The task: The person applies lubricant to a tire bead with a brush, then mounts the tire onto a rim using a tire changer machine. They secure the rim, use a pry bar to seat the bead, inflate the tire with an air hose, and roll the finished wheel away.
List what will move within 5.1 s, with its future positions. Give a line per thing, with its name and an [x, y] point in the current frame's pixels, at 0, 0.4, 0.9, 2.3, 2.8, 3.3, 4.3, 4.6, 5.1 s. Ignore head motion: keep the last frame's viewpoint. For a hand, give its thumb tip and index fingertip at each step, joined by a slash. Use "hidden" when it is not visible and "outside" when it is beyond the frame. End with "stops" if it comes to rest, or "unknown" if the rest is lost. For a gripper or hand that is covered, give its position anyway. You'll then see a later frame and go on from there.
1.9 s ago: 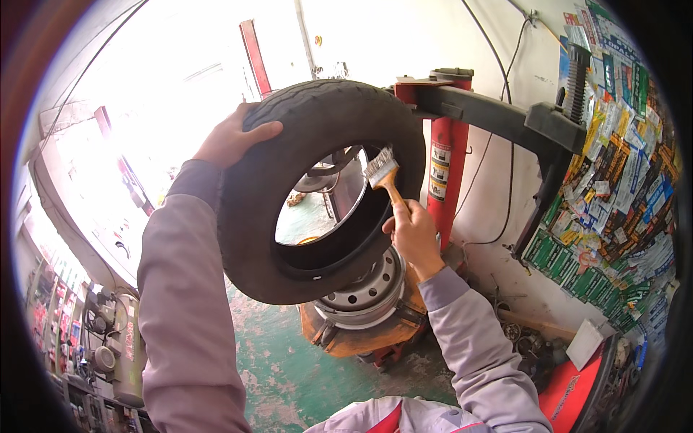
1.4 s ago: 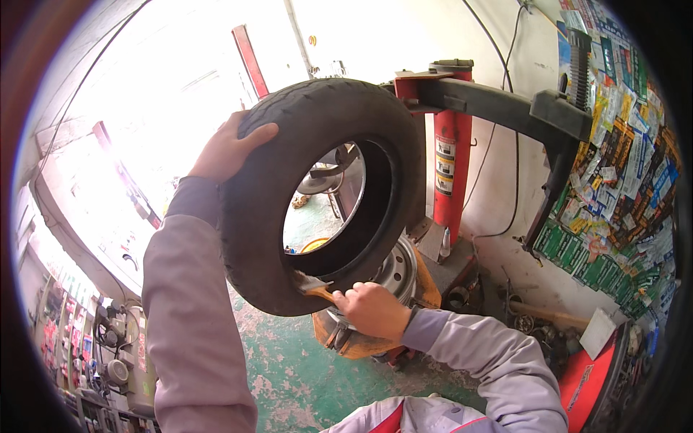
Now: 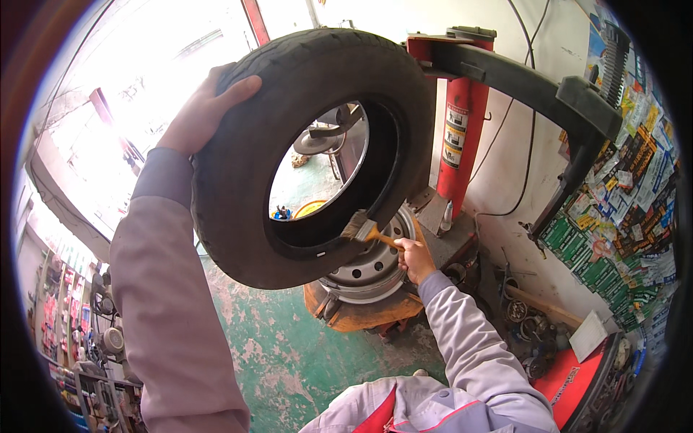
brush with orange handle: [370, 232] [407, 167] [384, 129] [401, 185] [368, 212] [398, 201] [473, 258] [473, 284] [465, 284]
left hand: [254, 77]/[239, 67] [254, 81]/[238, 69] [260, 80]/[239, 65] [254, 77]/[240, 68] [245, 76]/[237, 69] [242, 80]/[231, 71] [212, 80]/[217, 71] [196, 79]/[205, 81] [175, 93]/[182, 89]
right hand: [399, 238]/[396, 246] [424, 182]/[427, 179] [404, 163]/[405, 158] [415, 202]/[418, 196] [379, 237]/[382, 229] [413, 218]/[405, 224] [478, 273]/[472, 274] [478, 289]/[472, 294] [470, 251]/[463, 260]

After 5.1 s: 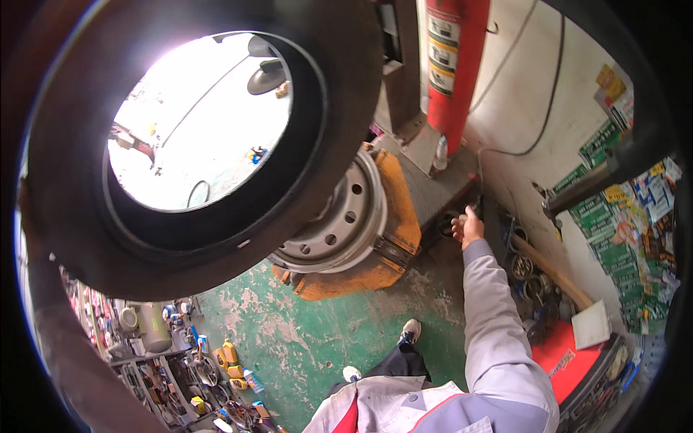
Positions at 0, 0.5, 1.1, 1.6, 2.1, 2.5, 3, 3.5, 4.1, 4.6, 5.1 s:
black rubber tire: [204, 135] [148, 177] [128, 189] [134, 203] [159, 237] [171, 237] [171, 238] [172, 235] [162, 251] [247, 194] [187, 228]
left hand: [33, 169]/[49, 141] [31, 174]/[45, 127] [74, 191]/[74, 170] [149, 250]/[158, 227] [199, 334]/[167, 290] [206, 337]/[169, 291] [219, 342]/[178, 295] [218, 340]/[179, 295] [243, 365]/[204, 335] [260, 317]/[257, 300] [177, 359]/[173, 344]
right hand: [467, 204]/[457, 215] outside unknown

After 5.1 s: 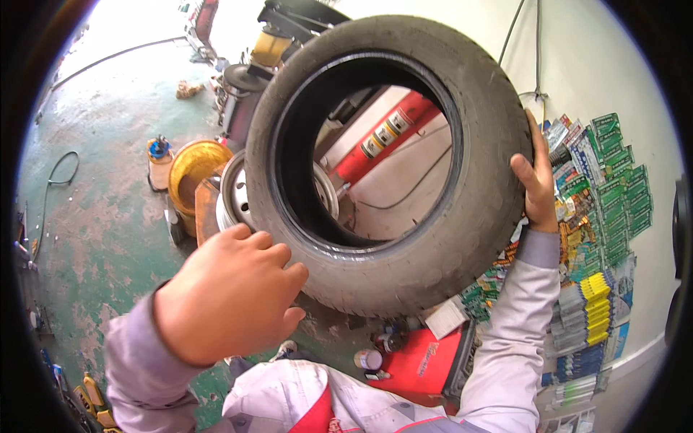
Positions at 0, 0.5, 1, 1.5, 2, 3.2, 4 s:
black rubber tire: [388, 165] [397, 190] [393, 181] [399, 194] [395, 198] [397, 180] [397, 179]
left hand: [290, 310]/[275, 290] [300, 302]/[287, 288] [260, 276]/[244, 267] [268, 297]/[251, 288] [278, 314]/[259, 309] [308, 298]/[334, 291] [297, 278]/[328, 278]
right hand: [516, 155]/[527, 113] [509, 135]/[516, 99] [508, 132]/[514, 90] [498, 125]/[510, 90] [504, 116]/[516, 86] [521, 257]/[550, 197] [511, 201]/[542, 159]

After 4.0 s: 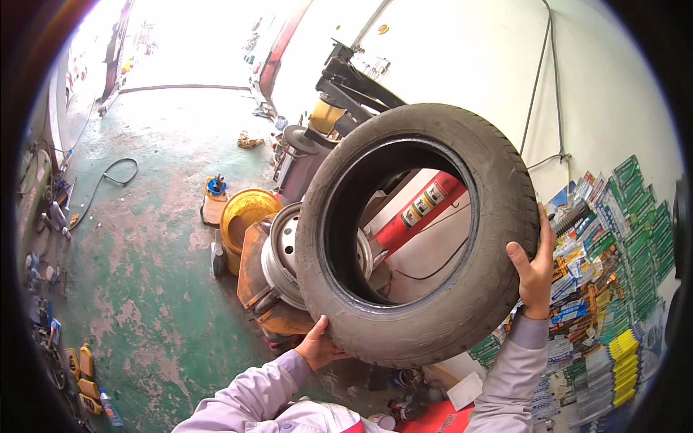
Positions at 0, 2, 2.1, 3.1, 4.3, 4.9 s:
black rubber tire: [418, 234] [397, 230] [397, 230] [395, 229] [416, 245] [436, 257]
left hand: [324, 316]/[352, 324] [322, 322]/[359, 326] [322, 322]/[359, 326] [323, 322]/[359, 326] [331, 330]/[364, 324] [333, 344]/[359, 325]
right hand: [510, 245]/[542, 207] [513, 254]/[543, 203] [512, 252]/[542, 200] [516, 246]/[542, 196] [531, 280]/[551, 234] [521, 341]/[544, 302]

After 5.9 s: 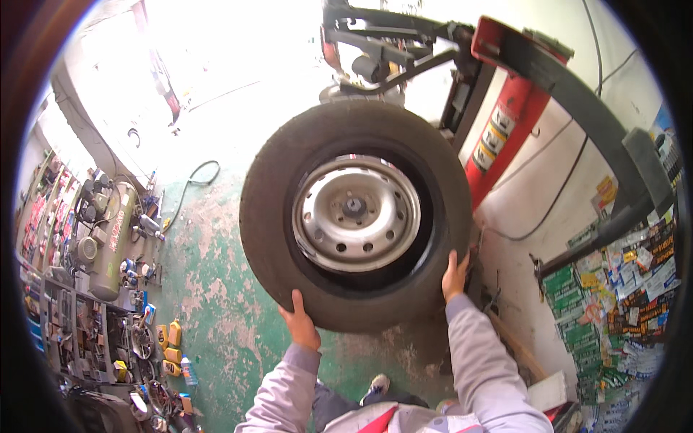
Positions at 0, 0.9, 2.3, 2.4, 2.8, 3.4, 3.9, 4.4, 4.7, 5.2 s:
black rubber tire: [356, 216] [360, 220] [357, 223] [356, 224] [356, 225] [358, 234] [353, 229] [360, 217] stops
tire changer swing arm with mounting head: [637, 179] [635, 192] [434, 87] [439, 86] [440, 95] stops
left hand: [293, 293]/[285, 290] [297, 298]/[291, 299] [314, 309]/[297, 308] [312, 308]/[297, 307] [298, 307]/[289, 308] [253, 293]/[264, 299] [251, 257]/[255, 267] [282, 171]/[270, 183] [283, 167]/[272, 176] [291, 156]/[279, 163]
right hand: [453, 252]/[468, 249] [645, 216]/[633, 203] [422, 121]/[474, 126] [426, 130]/[473, 126] [493, 207]/[478, 214] [481, 213]/[468, 221] [485, 240]/[471, 246] [467, 300]/[451, 296] [463, 308]/[448, 297] [451, 325]/[437, 306]

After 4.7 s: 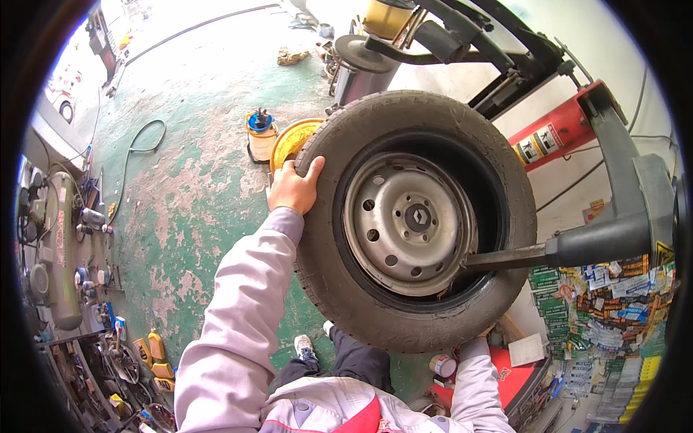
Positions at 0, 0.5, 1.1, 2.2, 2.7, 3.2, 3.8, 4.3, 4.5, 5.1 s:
black rubber tire: [414, 222] [418, 222] [424, 224] [428, 237] [433, 244] [436, 247] [441, 252] [426, 248] [425, 248] [431, 253]
left hand: [322, 159]/[288, 163] [330, 142]/[297, 145] [349, 113]/[321, 93] [359, 296]/[325, 252] [379, 333]/[347, 299] [361, 336]/[348, 299] [291, 327]/[277, 314] stops
right hand: [495, 304]/[479, 291] [488, 318]/[473, 301] [459, 339]/[440, 323] [471, 303]/[496, 284] [446, 317]/[482, 300] [455, 328]/[485, 309] [436, 339]/[454, 323] [433, 333]/[456, 318] [431, 336]/[456, 317] [422, 346]/[437, 325]

